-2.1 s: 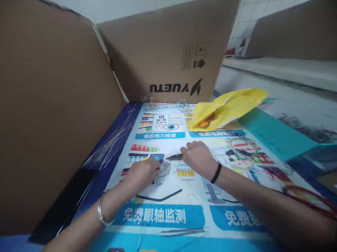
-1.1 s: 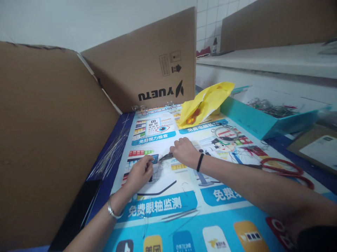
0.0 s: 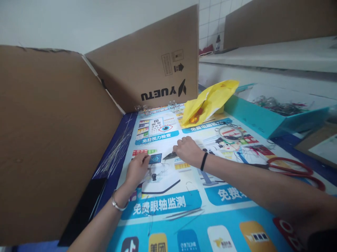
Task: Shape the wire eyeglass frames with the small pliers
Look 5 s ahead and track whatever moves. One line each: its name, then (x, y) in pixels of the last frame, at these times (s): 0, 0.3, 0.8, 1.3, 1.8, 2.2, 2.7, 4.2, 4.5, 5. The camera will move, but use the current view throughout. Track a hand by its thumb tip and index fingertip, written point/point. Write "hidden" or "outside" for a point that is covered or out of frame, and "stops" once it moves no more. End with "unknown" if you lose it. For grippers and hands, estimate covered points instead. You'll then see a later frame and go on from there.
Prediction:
wire eyeglass frame: (155, 172) (158, 171) (160, 170) (165, 172) (165, 171) (165, 173) stops
left hand: (149, 158)/(150, 161) (152, 161)/(151, 162) (153, 161)/(150, 166) (160, 165)/(159, 162) (161, 162)/(159, 162) (162, 164)/(159, 160) (160, 167)/(160, 163) (159, 161)/(157, 170) (158, 168)/(160, 169) (161, 171)/(159, 168)

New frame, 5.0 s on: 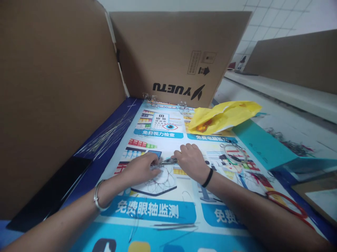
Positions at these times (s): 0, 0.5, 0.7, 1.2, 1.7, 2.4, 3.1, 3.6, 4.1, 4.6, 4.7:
left hand: (159, 171)/(157, 166) (157, 170)/(157, 168) (157, 170)/(158, 167) (158, 169)/(158, 166) (159, 170)/(158, 168) (160, 170)/(156, 163) (159, 170)/(158, 163) (160, 167)/(158, 160) (157, 167)/(157, 162) (160, 164)/(157, 160) (160, 164)/(157, 159)
right hand: (175, 155)/(178, 156) (175, 156)/(178, 156) (177, 156)/(178, 156) (177, 157)/(178, 156) (175, 154)/(180, 155) (174, 154)/(179, 156) (177, 163)/(177, 161) stops

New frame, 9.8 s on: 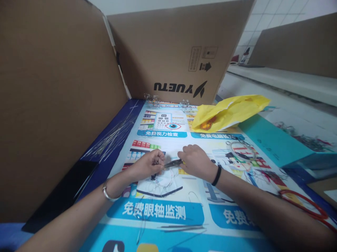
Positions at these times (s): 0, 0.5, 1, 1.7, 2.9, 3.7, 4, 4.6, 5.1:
small dark pliers: (175, 163) (175, 163) (175, 160) (175, 167) (174, 170) (174, 169) (174, 172) (174, 174) (173, 175)
wire eyeglass frame: (164, 180) (164, 180) (163, 175) (161, 182) (157, 186) (158, 184) (156, 187) (154, 189) (154, 190)
left hand: (164, 167)/(163, 162) (164, 166)/(163, 160) (165, 158)/(161, 155) (165, 170)/(163, 162) (166, 176)/(165, 166) (165, 173)/(163, 163) (165, 177)/(165, 167) (165, 183)/(169, 171) (165, 186)/(170, 172)
right hand: (181, 164)/(182, 158) (180, 165)/(183, 162) (179, 162)/(184, 160) (181, 166)/(181, 162) (178, 166)/(179, 163) (179, 166)/(182, 164) (178, 166)/(180, 163) stops

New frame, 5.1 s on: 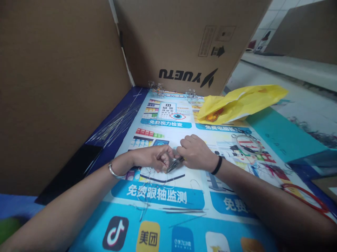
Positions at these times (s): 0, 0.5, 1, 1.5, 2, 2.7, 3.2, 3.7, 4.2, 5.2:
small dark pliers: (176, 163) (176, 163) (177, 161) (177, 154) (177, 152) (181, 143) stops
wire eyeglass frame: (157, 176) (158, 176) (160, 173) (164, 169) (164, 167) (161, 152) (162, 155) (161, 153) (164, 154) (164, 154)
left hand: (168, 172)/(174, 160) (168, 172)/(173, 161) (169, 167)/(170, 156) (169, 154)/(165, 147) (169, 153)/(166, 146) (152, 135)/(158, 134) (158, 146)/(166, 144) (160, 140)/(163, 139) (173, 191)/(174, 195) (171, 196)/(170, 200)
right hand: (181, 156)/(181, 152) (182, 156)/(181, 154) (180, 155)/(184, 153) (183, 153)/(185, 149) (184, 153)/(186, 150) (188, 145)/(189, 143) (186, 145)/(188, 143) stops

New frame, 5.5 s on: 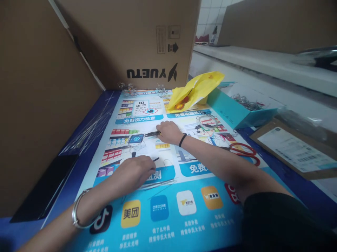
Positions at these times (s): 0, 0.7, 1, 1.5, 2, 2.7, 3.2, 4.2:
small dark pliers: (153, 134) (153, 134) (154, 134) (151, 132) (150, 133) (153, 128) (145, 131) (146, 133)
wire eyeglass frame: (136, 145) (136, 145) (136, 145) (136, 145) (136, 145) (130, 142) (137, 144) (137, 147)
short bent wire piece: (166, 162) (168, 160) (161, 145) (132, 126) (136, 127) hidden hidden hidden
left hand: (154, 170)/(154, 173) (164, 160)/(164, 163) (159, 155)/(160, 156) (130, 130)/(129, 130) (134, 132)/(136, 126) (124, 124)/(124, 126) (130, 132)/(130, 134) (133, 131)/(130, 138)
right hand: (158, 135)/(159, 130) (158, 134)/(158, 130) (158, 135)/(159, 130) (149, 136)/(155, 137) (148, 136)/(155, 139) (151, 130)/(157, 132) (147, 132)/(151, 129) (152, 130)/(153, 130)

